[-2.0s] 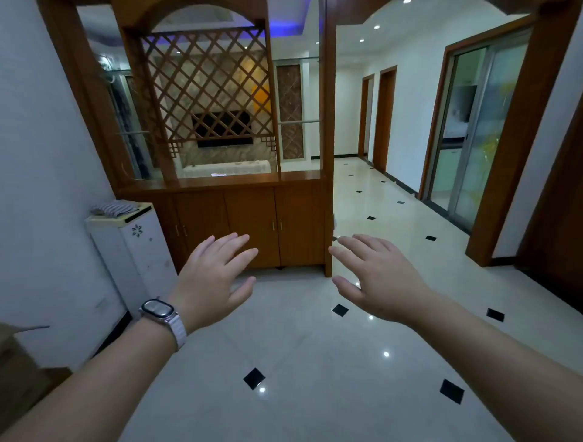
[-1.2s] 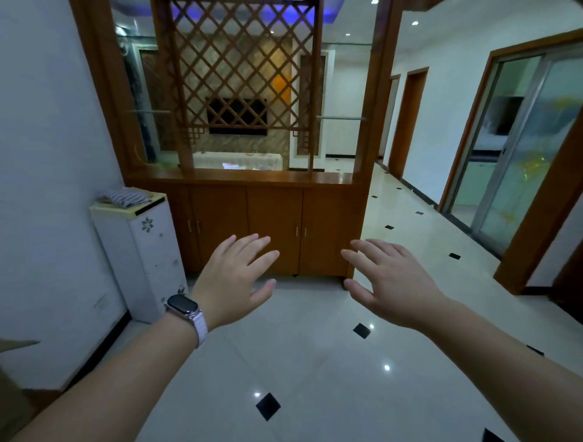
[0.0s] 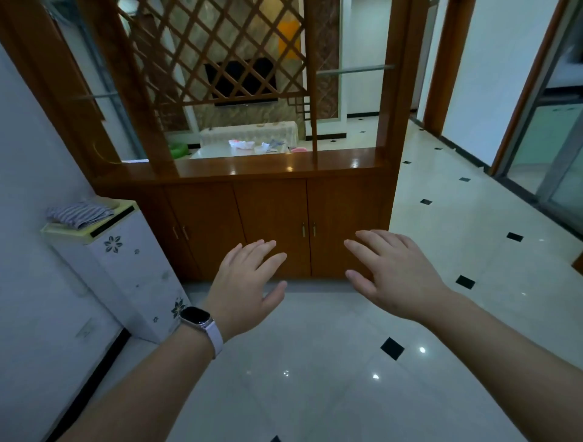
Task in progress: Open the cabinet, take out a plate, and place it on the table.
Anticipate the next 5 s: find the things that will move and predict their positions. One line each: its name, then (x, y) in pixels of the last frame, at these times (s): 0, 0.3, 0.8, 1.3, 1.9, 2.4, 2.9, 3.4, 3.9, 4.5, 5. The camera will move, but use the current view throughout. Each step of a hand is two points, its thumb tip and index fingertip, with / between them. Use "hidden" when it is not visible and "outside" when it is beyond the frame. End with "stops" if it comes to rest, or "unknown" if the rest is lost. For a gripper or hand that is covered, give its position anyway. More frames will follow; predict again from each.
wooden cabinet door: (344, 226) (344, 226) (344, 226) (344, 226) (344, 226) (344, 226) (344, 226) (344, 226) (354, 223) (360, 222) (360, 222)
left hand: (284, 282)/(281, 260) (297, 256)/(294, 239) (283, 213)/(284, 204) (263, 188)/(264, 180) (283, 177)/(283, 172) (299, 185)/(298, 183) (301, 204)/(299, 207) (307, 223)/(305, 227) (305, 224)/(303, 226) (305, 228)/(304, 229) (301, 237)/(299, 237)
right hand: (349, 271)/(350, 248) (357, 245)/(358, 231) (324, 206)/(330, 199) (296, 179)/(301, 174) (309, 169)/(311, 165) (321, 179)/(321, 179) (319, 204)/(321, 208) (315, 219)/(315, 221) (311, 220)/(309, 220) (314, 226)/(311, 225) (314, 230)/(314, 231)

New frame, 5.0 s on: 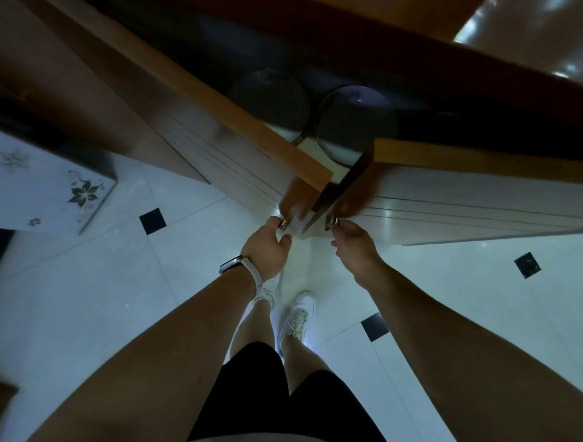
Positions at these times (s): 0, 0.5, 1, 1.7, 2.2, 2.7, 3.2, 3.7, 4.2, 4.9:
wooden cabinet door: (217, 146) (170, 159) (158, 184) (105, 190) (83, 172) stops
wooden cabinet door: (455, 193) (451, 220) (437, 257) (481, 285) (499, 284) stops
left hand: (287, 232)/(285, 223) (254, 273)/(244, 266) (208, 299)/(194, 285) (141, 308)/(141, 317) (164, 331)/(156, 313) (185, 377)/(187, 327) (212, 312)/(212, 273) (228, 239)/(224, 207) (210, 210)/(208, 195) (224, 127)/(216, 121)
right hand: (331, 220)/(329, 222) (339, 272)/(333, 278) (334, 319)/(345, 317) (394, 384)/(404, 383) (388, 398)/(399, 389) (310, 384)/(325, 354) (296, 325)/(309, 288) (307, 244)/(311, 213) (288, 204)/(295, 188) (281, 137)/(298, 138)

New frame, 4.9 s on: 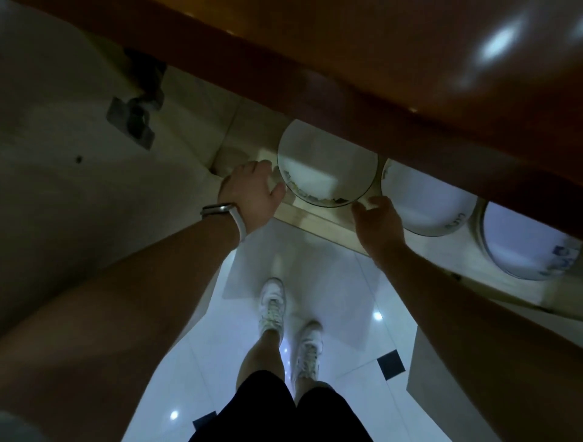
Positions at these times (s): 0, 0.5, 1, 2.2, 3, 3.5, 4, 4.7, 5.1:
white plate with "Life" lettering and cartoon cats: (327, 161) (326, 163) (295, 191) outside hidden hidden hidden hidden hidden
left hand: (282, 184)/(268, 170) (281, 175)/(278, 173) (249, 197)/(251, 180) outside unknown
right hand: (350, 202)/(365, 200) (344, 197)/(349, 191) (332, 226)/(331, 206) outside unknown

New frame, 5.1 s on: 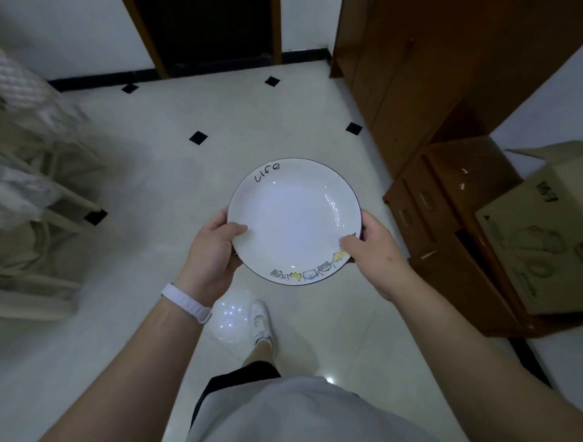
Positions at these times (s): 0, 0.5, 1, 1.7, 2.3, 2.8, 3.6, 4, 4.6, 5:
white plate with "Life" lettering and cartoon cats: (294, 221) (209, 117) (181, 75) outside outside outside outside outside outside outside
left hand: (245, 231)/(252, 205) (164, 126)/(165, 102) (144, 88)/(144, 67) (145, 9)/outside outside outside outside outside outside outside
right hand: (344, 241)/(333, 219) (257, 135)/(245, 115) (224, 88)/(211, 72) (212, 6)/outside outside outside outside outside outside outside

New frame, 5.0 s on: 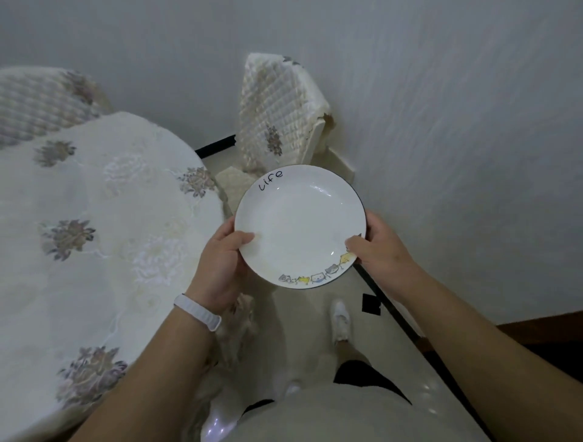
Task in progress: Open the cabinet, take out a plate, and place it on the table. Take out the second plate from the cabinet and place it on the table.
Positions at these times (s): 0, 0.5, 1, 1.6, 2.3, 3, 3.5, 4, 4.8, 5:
white plate with "Life" lettering and cartoon cats: (301, 227) (291, 140) (251, 136) (188, 121) (136, 137) (144, 174) (138, 173) stops
left hand: (252, 239)/(257, 213) (258, 159)/(251, 140) (225, 163)/(215, 147) (163, 147)/(153, 131) (118, 165)/(104, 151) (139, 198)/(126, 198) (134, 199)/(119, 192) (111, 192)/(100, 200) (83, 207)/(63, 226) (96, 238)/(76, 252)
right hand: (352, 242)/(336, 216) (331, 144)/(315, 128) (285, 131)/(273, 117) (222, 113)/(206, 103) (170, 126)/(153, 120) (164, 156)/(151, 157) (158, 156)/(145, 158) (136, 139)/(131, 142) (69, 159)/(57, 176) (75, 189)/(56, 206)

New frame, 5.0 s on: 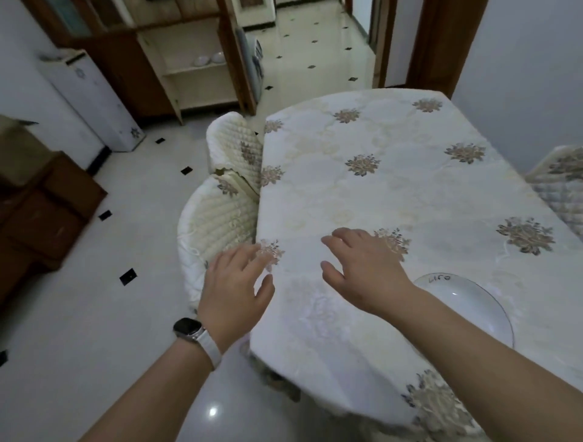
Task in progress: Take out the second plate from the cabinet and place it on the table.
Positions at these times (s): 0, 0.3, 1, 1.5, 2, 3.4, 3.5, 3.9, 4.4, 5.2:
left hand: (266, 277)/(267, 262) (149, 311)/(153, 291) outside outside outside (50, 97)/(52, 93) (60, 89)/(62, 84) (86, 67)/(88, 64) (101, 62)/(105, 61) (117, 49)/(120, 48)
right hand: (328, 264)/(331, 248) (208, 294)/(220, 275) (4, 310)/(29, 285) (38, 210)/(55, 200) (43, 170)/(60, 166) (69, 92)/(82, 93) (80, 84)/(92, 85) (103, 60)/(116, 62) (115, 54)/(124, 52) (130, 43)/(139, 46)

